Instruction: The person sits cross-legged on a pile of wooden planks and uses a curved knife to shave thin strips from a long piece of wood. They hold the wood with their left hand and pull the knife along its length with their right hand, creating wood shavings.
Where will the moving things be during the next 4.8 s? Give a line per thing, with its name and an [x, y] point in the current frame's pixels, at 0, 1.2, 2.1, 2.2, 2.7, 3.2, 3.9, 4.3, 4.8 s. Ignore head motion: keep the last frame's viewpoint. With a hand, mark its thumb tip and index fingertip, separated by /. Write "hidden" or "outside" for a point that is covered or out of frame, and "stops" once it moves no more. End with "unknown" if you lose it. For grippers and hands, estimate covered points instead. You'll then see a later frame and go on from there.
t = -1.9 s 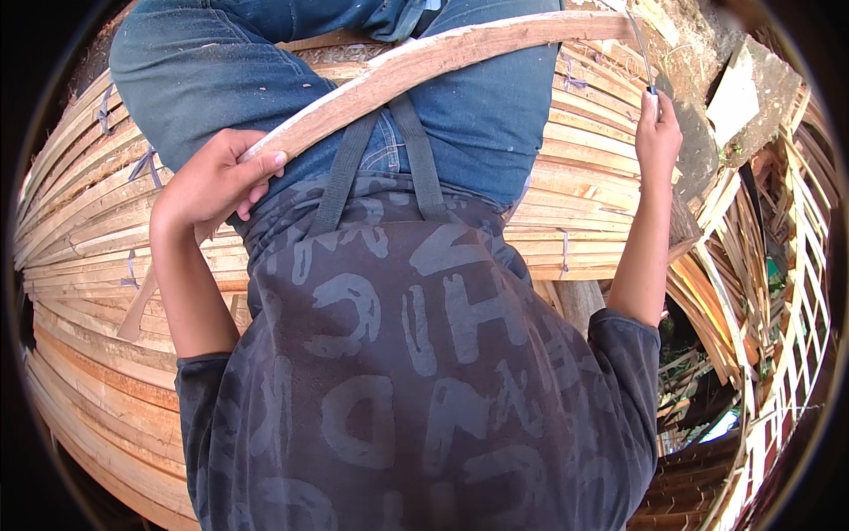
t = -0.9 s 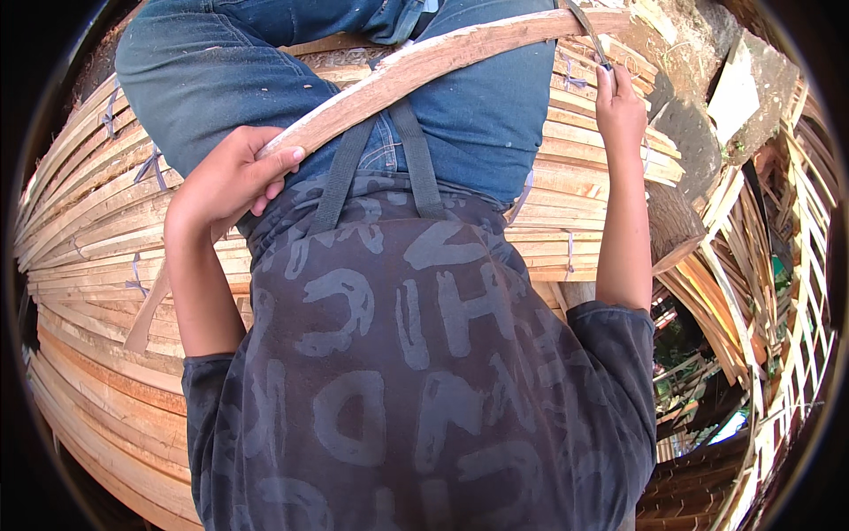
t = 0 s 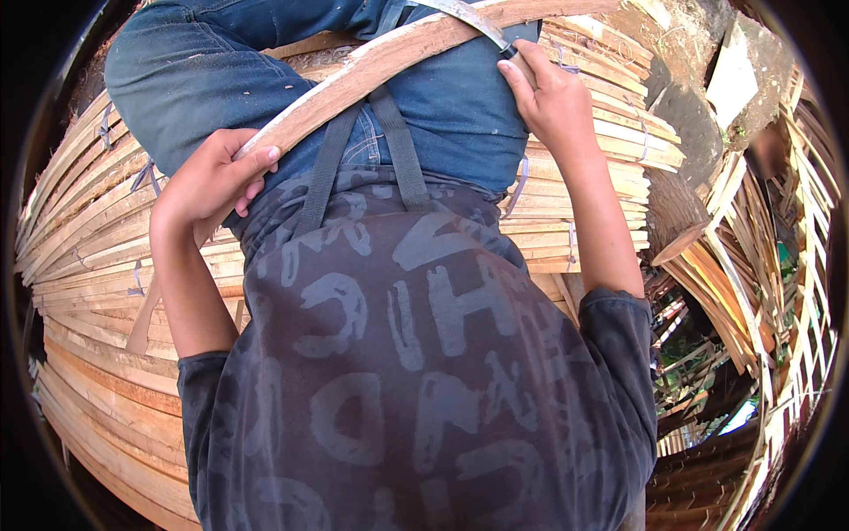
long tapered wooden slat: [325, 102] [331, 101] [330, 101] [331, 99] [287, 95] [264, 119] [265, 113] stops
curved knife with wooden handle: [488, 32] [569, 19] [647, 56] [613, 44] [546, 26] [476, 20] [494, 2] outside outside
left hand: [279, 150]/[269, 173] [288, 145]/[279, 169] [291, 146]/[280, 167] [291, 140]/[280, 163] [234, 161]/[225, 173] [205, 190]/[190, 199] [212, 184]/[208, 200] stops
right hand: [508, 63]/[523, 47] [569, 42]/[556, 55] [644, 78]/[628, 86] [610, 67]/[599, 80] [533, 61]/[534, 68] [482, 47]/[507, 76] [496, 27]/[532, 51] [480, 27]/[526, 50] [533, 15]/[567, 45]

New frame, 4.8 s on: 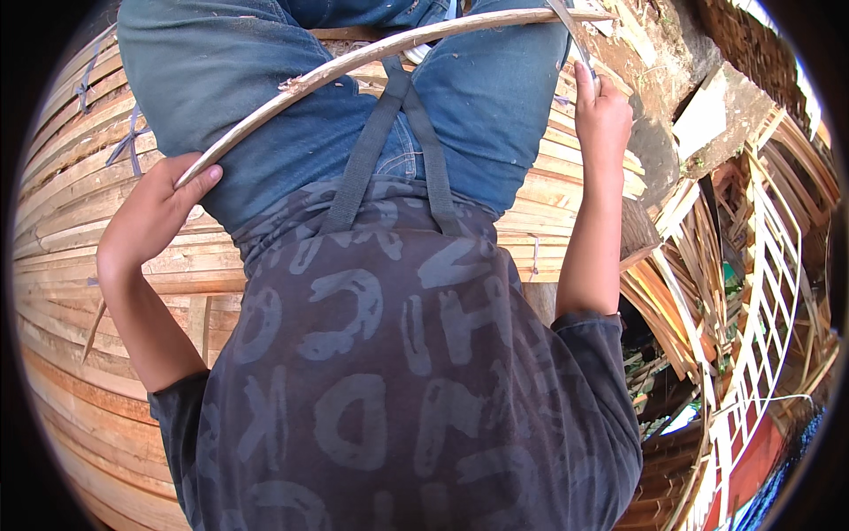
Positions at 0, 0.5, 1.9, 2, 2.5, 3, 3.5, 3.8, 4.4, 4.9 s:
long tapered wooden slat: [291, 94] [292, 86] [308, 74] [307, 71] [308, 75] [282, 78] hidden [98, 83] [175, 19] hidden
curved knife with wooden handle: [578, 42] [574, 39] [606, 59] [603, 55] [606, 49] [574, 48] [580, 75] outside hidden hidden
left hand: [220, 165]/[203, 186] [221, 163]/[204, 182] [223, 151]/[195, 182] [224, 149]/[195, 182] [231, 149]/[200, 182] [225, 145]/[197, 172] [172, 10]/[157, 2] [257, 7]/outside [397, 14]/outside unknown
right hand: [565, 59]/[581, 89] [564, 58]/[574, 88] [598, 70]/[601, 95] [594, 73]/[599, 97] [601, 73]/[594, 100] [554, 69]/[551, 89] [550, 74]/[548, 96] [373, 25]/[408, 48] [168, 69]/[178, 42] unknown

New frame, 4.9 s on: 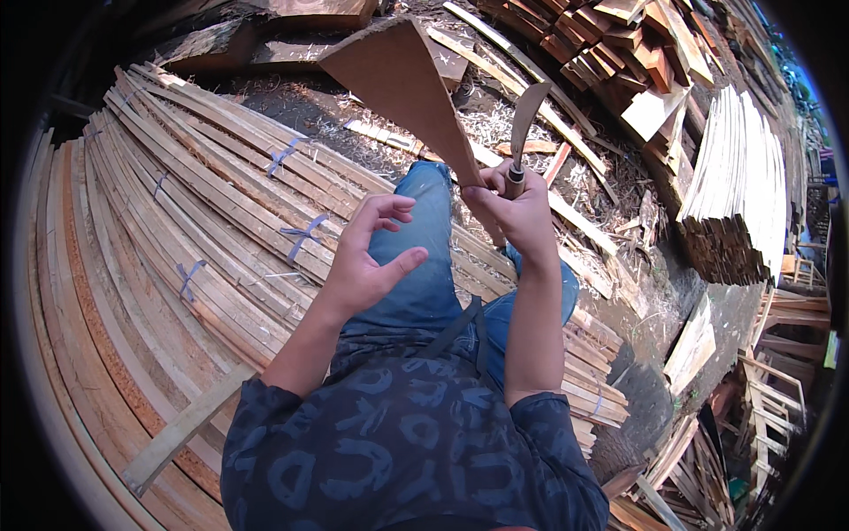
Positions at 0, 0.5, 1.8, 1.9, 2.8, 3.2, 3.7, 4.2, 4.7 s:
long tapered wooden slat: [458, 153] [429, 262] [487, 276] [486, 271] [483, 271] [481, 275] [474, 268] [470, 266] [468, 263]
curved knife with wooden handle: [519, 139] [486, 267] [443, 308] [439, 305] [440, 307] [459, 308] [450, 301] [438, 299] [446, 294]
left hand: [428, 255]/[415, 212] [450, 297]/[435, 247] [385, 343]/[388, 314] [386, 332]/[388, 306] [380, 328]/[373, 309] [377, 352]/[373, 325] [359, 348]/[362, 316] [363, 342]/[365, 309] [349, 340]/[356, 310]
right hand: [466, 192]/[483, 191] [485, 298]/[504, 289] [461, 354]/[468, 338] [458, 348]/[467, 333] [458, 356]/[465, 343] [471, 347]/[482, 347] [466, 337]/[477, 338] [461, 337]/[477, 341] [461, 330]/[476, 337]

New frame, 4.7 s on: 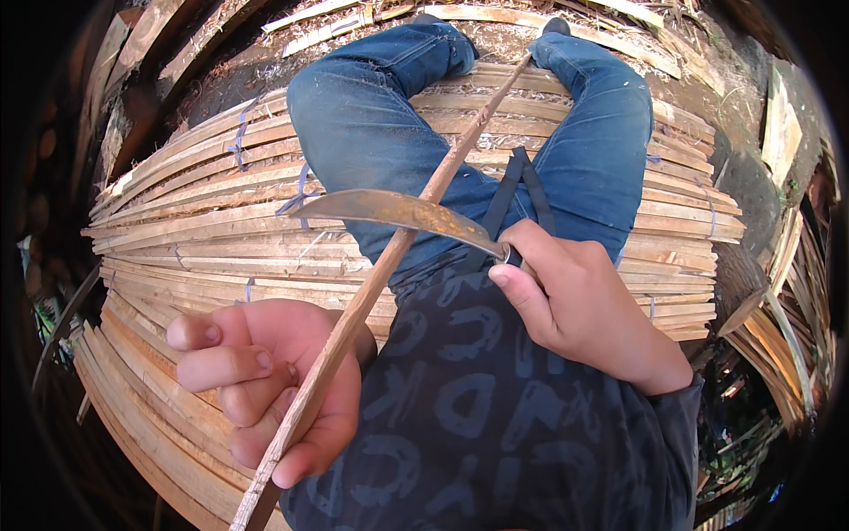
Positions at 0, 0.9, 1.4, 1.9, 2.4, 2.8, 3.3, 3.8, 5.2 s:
long tapered wooden slat: [438, 183] [440, 218] [354, 142] [368, 137] [393, 155] [399, 156] [402, 152] [400, 160] hidden
curved knife with wooden handle: [448, 223] [476, 181] [479, 177] [467, 107] [482, 100] [467, 95] [473, 92] [475, 91] [529, 87]
left hand: [285, 481]/[291, 406] [304, 484]/[311, 407] [130, 329]/[162, 310] [141, 334]/[170, 304] [203, 393]/[233, 339] [217, 409]/[240, 339] [239, 390]/[265, 308] [247, 396]/[271, 315] unknown
right hand: [491, 273]/[522, 265] [506, 222]/[530, 224] [505, 228]/[524, 216] [485, 130]/[490, 154] [497, 121]/[509, 139] [484, 111]/[502, 136] [490, 111]/[510, 138] [488, 107]/[507, 133] [524, 112]/[530, 137]

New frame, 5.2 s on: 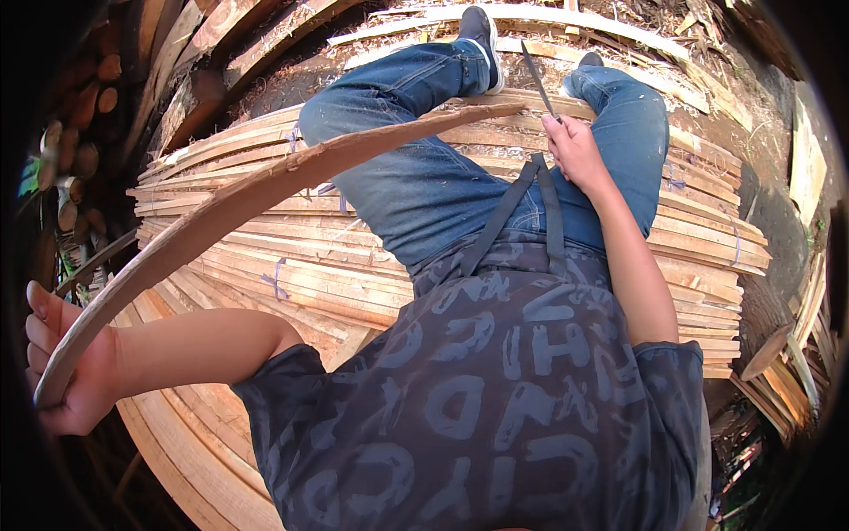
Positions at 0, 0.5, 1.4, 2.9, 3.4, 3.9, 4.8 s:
long tapered wooden slat: hidden [233, 220] [295, 243] [377, 223] [369, 232] [358, 233] [351, 216]
curved knife with wooden handle: [544, 96] [377, 68] [431, 100] [451, 191] [438, 233] [430, 240] [433, 230]
right hand: [540, 116]/[546, 141] [372, 151]/[406, 124] [417, 163]/[442, 154] [470, 207]/[500, 237] [464, 266]/[490, 256] [496, 283]/[471, 216] [503, 282]/[481, 250]

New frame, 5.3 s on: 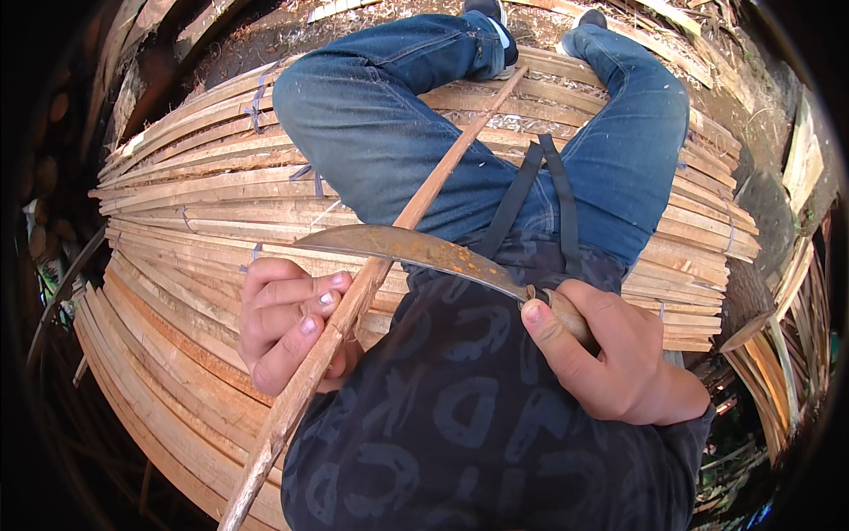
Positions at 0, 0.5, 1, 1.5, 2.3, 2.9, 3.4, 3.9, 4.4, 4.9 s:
long tapered wooden slat: [363, 287] [349, 281] [353, 283] [356, 293] [353, 287] [351, 283] [343, 263] [335, 251] [352, 267] [359, 276]
curved knife with wooden handle: [464, 264] [447, 269] [459, 261] [459, 266] [458, 261] [466, 246] [475, 238] [492, 242] [460, 237] [464, 245]
left hand: [347, 384]/[308, 322] [330, 377]/[298, 318] [339, 378]/[300, 316] [346, 378]/[308, 318] [328, 375]/[305, 320] [324, 374]/[303, 309] [301, 362]/[314, 293] [297, 357]/[302, 291] [320, 370]/[304, 302] [336, 367]/[311, 300]
right hand: [548, 317]/[530, 295] [531, 312]/[511, 293] [531, 315]/[514, 299] [536, 316]/[516, 300] [537, 307]/[526, 281] [529, 296]/[516, 276] [538, 296]/[522, 271] [538, 304]/[527, 270] [527, 291]/[510, 273] [528, 306]/[512, 296]

